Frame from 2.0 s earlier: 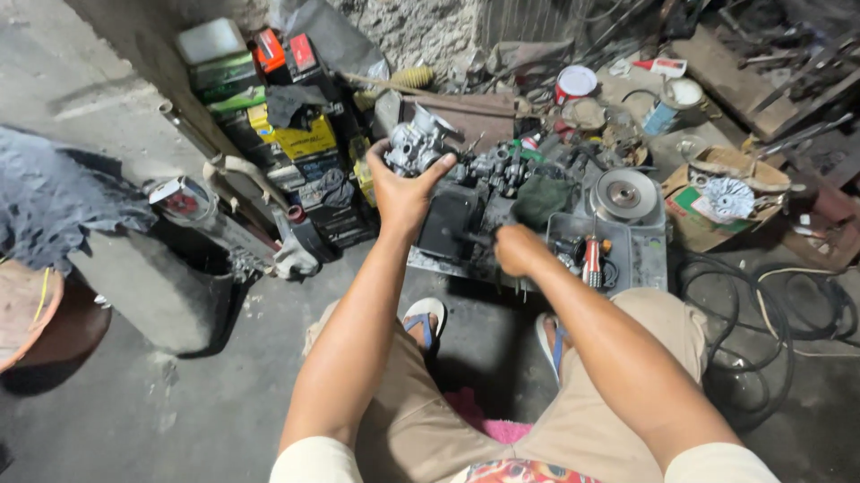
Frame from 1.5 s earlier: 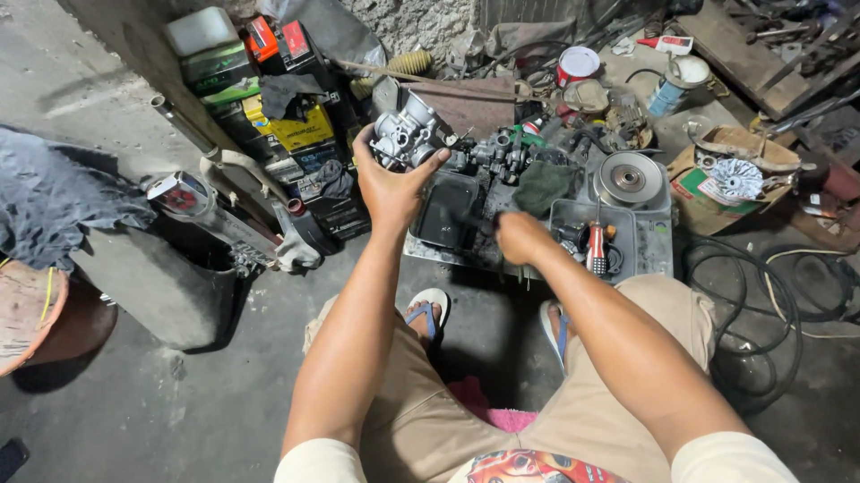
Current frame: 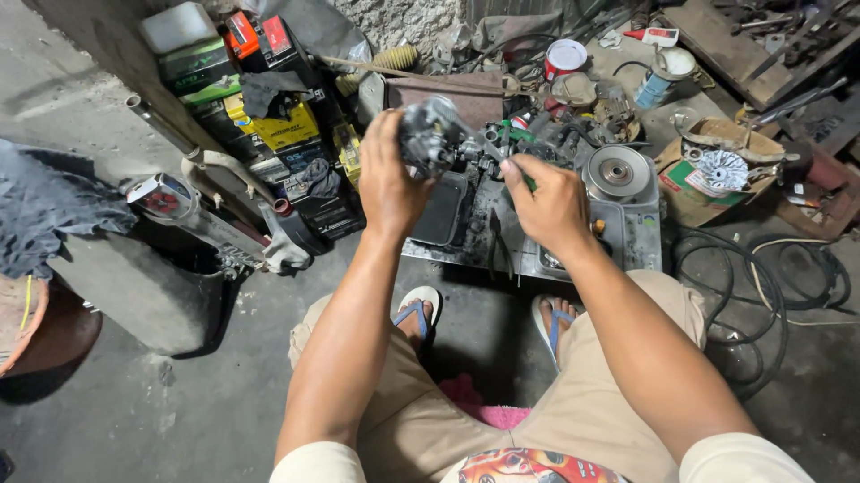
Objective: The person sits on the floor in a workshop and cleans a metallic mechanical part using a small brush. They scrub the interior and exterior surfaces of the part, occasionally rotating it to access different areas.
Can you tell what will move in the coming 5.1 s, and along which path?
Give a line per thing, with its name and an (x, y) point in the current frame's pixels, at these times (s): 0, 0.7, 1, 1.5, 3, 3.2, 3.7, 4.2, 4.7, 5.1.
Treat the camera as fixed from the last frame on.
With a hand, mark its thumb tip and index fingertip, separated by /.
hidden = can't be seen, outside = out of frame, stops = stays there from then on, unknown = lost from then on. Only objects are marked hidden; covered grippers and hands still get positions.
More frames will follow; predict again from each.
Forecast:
silver metal carburetor: (430, 136) (412, 131) (416, 131) (407, 131) (402, 134) (400, 134) (413, 140) (414, 141) (404, 138) (402, 136)
left hand: (437, 168)/(399, 113) (436, 157)/(375, 108) (442, 158)/(379, 107) (440, 160)/(373, 110) (442, 159)/(370, 119) (439, 157)/(370, 121) (450, 164)/(381, 119) (449, 169)/(382, 121) (443, 164)/(374, 119) (440, 157)/(370, 122)

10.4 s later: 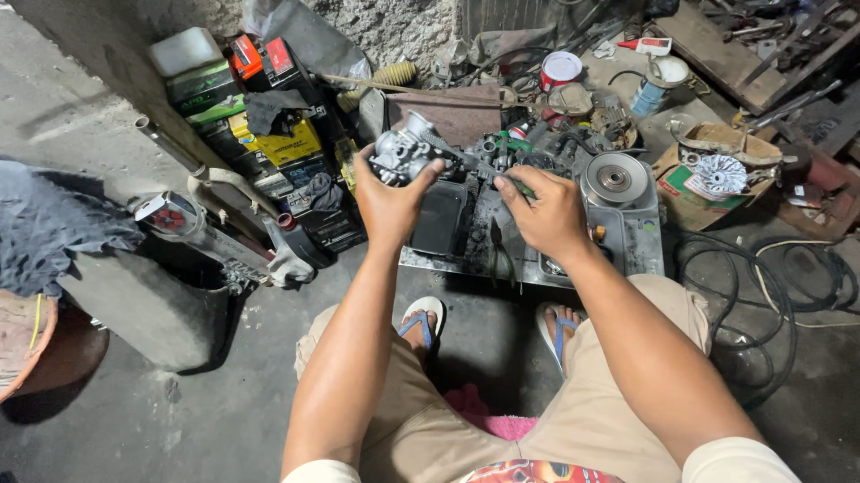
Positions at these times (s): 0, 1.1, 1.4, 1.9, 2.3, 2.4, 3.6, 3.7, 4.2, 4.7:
left hand: (446, 166)/(379, 146) (412, 151)/(376, 154) (421, 152)/(381, 153) (418, 151)/(382, 153) stops

